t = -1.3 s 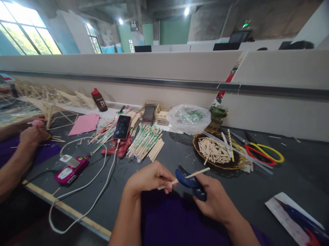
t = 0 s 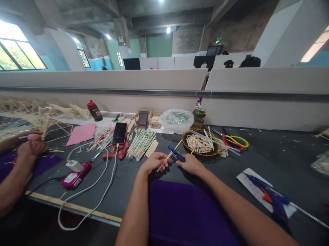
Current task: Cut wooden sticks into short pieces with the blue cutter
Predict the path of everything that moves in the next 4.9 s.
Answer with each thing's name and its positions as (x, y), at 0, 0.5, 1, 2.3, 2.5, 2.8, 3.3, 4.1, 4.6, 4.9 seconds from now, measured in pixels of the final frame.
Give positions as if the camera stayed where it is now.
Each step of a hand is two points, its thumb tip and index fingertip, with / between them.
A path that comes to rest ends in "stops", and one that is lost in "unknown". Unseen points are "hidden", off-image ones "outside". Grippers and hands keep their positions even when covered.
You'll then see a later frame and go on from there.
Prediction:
blue cutter: (177, 154) (176, 155) (176, 154) (178, 164) stops
long wooden stick: (170, 155) (169, 156) (169, 156) (152, 198) (155, 201) (158, 195) (201, 140) (191, 145) (186, 148) (175, 151)
short wooden stick: hidden hidden hidden (154, 149) (154, 147) (154, 148) (151, 144) (150, 148) (149, 148) (171, 148)
left hand: (170, 161)/(170, 162) (169, 162)/(169, 163) (170, 162)/(169, 163) (156, 145)/(155, 144) (157, 145)/(156, 143) (157, 145)/(156, 143) (155, 147)/(154, 145) (152, 147)/(153, 145) (152, 145)/(153, 145) (174, 153)/(171, 152)
right hand: (178, 162)/(180, 165) (177, 162)/(179, 163) (177, 162)/(179, 164) (162, 179)/(158, 182) (156, 193)/(155, 197) (165, 187)/(162, 192) (204, 141)/(204, 140) (193, 141)/(192, 139) (192, 141)/(192, 140) (175, 148)/(175, 149)

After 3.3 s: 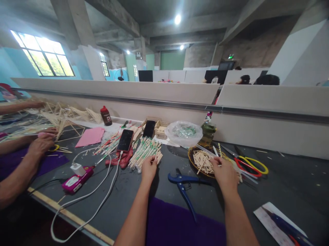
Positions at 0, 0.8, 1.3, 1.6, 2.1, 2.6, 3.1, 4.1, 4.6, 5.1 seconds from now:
long wooden stick: (210, 159) (198, 164) (192, 167) (180, 169) (180, 169) (179, 170) (179, 168) (180, 197) stops
short wooden stick: (155, 156) (154, 159) (152, 159) (176, 163) (161, 162) (160, 160) (167, 168) (176, 163) (181, 160) (181, 161)
left hand: (158, 159)/(158, 157) (156, 159)/(157, 157) (156, 156)/(157, 157) (178, 170)/(175, 168) (164, 166)/(163, 167) (160, 162)/(160, 164) (169, 170)/(170, 168) (156, 160)/(156, 163) (176, 164)/(177, 166) (178, 165)/(180, 166)
right hand: (213, 159)/(213, 158) (201, 159)/(200, 157) (200, 159)/(199, 158) (180, 164)/(180, 165) (180, 165)/(179, 166) (178, 167)/(176, 168) (177, 167)/(177, 170) (174, 173)/(172, 173) (187, 161)/(185, 159) (187, 162)/(186, 160)

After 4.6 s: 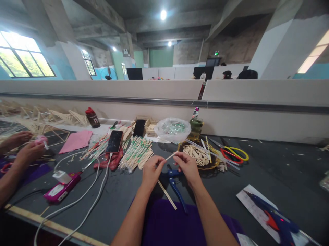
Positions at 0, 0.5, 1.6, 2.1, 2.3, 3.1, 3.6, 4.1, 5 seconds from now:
long wooden stick: (166, 193) (166, 193) (166, 193) (166, 193) (166, 193) (161, 190) (161, 169) (159, 164) (160, 165)
short wooden stick: (169, 157) (169, 158) (171, 160) (169, 159) (158, 154) (149, 156) (143, 157) hidden hidden
left hand: (164, 161)/(165, 163) (167, 162)/(168, 163) (168, 164)/(170, 165) (166, 162)/(167, 163) (156, 158)/(157, 158) (143, 163)/(144, 163) (148, 157)/(150, 155) (164, 166)/(165, 164) (164, 168)/(165, 166)
right hand: (175, 157)/(174, 155) (175, 158)/(175, 156) (176, 157)/(177, 159) (201, 155)/(199, 156) (203, 156)/(200, 154) (159, 182)/(162, 181) (164, 171)/(162, 172) (162, 170)/(159, 169) (162, 174)/(160, 176)

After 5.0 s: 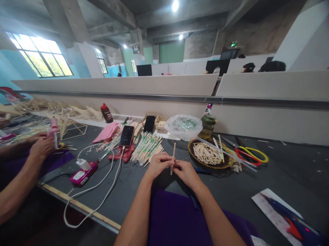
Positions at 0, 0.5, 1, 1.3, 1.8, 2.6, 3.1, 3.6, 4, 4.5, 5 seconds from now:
blue cutter: (187, 184) (187, 184) (182, 175) (181, 172) (188, 162) (182, 177) (180, 182) (182, 177) (182, 174) stops
long wooden stick: (173, 159) (173, 158) (166, 154) (160, 150) (163, 155) (171, 168) (173, 171) (175, 169) (171, 170) stops
left hand: (175, 163)/(176, 161) (175, 160)/(176, 159) (169, 154)/(170, 153) (164, 150)/(164, 149) (167, 156)/(168, 157) (171, 171)/(173, 175) (172, 175)/(174, 179) (173, 174)/(172, 180) (172, 175)/(174, 176) stops
right hand: (173, 168)/(170, 170) (173, 168)/(171, 169) (188, 188)/(190, 168) (188, 184)/(189, 174) (193, 173)/(188, 157) (198, 187)/(183, 168) (196, 188)/(182, 168) (192, 185)/(181, 171) (190, 183)/(182, 172) (186, 179)/(184, 177) (185, 179)/(184, 179)

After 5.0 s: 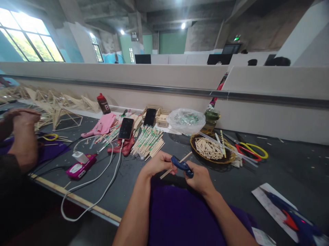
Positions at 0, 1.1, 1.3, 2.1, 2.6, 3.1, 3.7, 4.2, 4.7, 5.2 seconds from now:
blue cutter: (183, 167) (184, 154) (183, 154) (186, 154) (182, 172) stops
long wooden stick: (176, 165) (177, 152) (176, 153) (157, 144) (154, 158) (157, 158) (166, 141) (165, 154) (169, 155) (168, 156)
left hand: (177, 169)/(178, 169) (174, 156)/(172, 158) (174, 157)/(172, 158) (162, 146)/(160, 149) (158, 145)/(157, 141) (160, 146)/(157, 140) (166, 145)/(164, 137) (172, 150)/(171, 146) (174, 152)/(174, 150) (174, 154)/(174, 155)
right hand: (187, 173)/(187, 173) (181, 165)/(186, 168) (181, 164)/(186, 170) (183, 162)/(185, 156) (177, 152)/(174, 144) (170, 136)/(167, 137) (216, 136)/(197, 135) (218, 144)/(189, 138) (186, 150)/(183, 145) (169, 149)/(166, 149)

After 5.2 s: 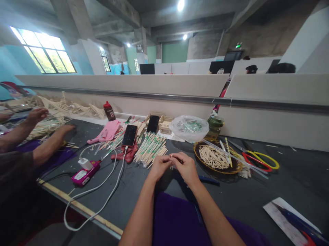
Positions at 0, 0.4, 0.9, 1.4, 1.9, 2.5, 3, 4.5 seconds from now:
blue cutter: (187, 184) (187, 184) (187, 184) (187, 184) (187, 182) (203, 172) (196, 171) (196, 176)
long wooden stick: (171, 164) (171, 164) (171, 162) (171, 162) (173, 160) (179, 160) (180, 165) (184, 169)
left hand: (177, 163)/(177, 164) (177, 163)/(178, 163) (176, 162)/(177, 159) (176, 160)/(177, 158) (177, 161)/(178, 160) (180, 164)/(182, 164) (178, 169)/(184, 172) (177, 176)/(183, 180)
right hand: (172, 158)/(169, 157) (173, 157)/(170, 157) (174, 155)/(171, 155) (172, 153)/(170, 154) (188, 197)/(193, 173) (211, 186)/(208, 166) (202, 183)/(199, 166) (204, 189)/(198, 169)

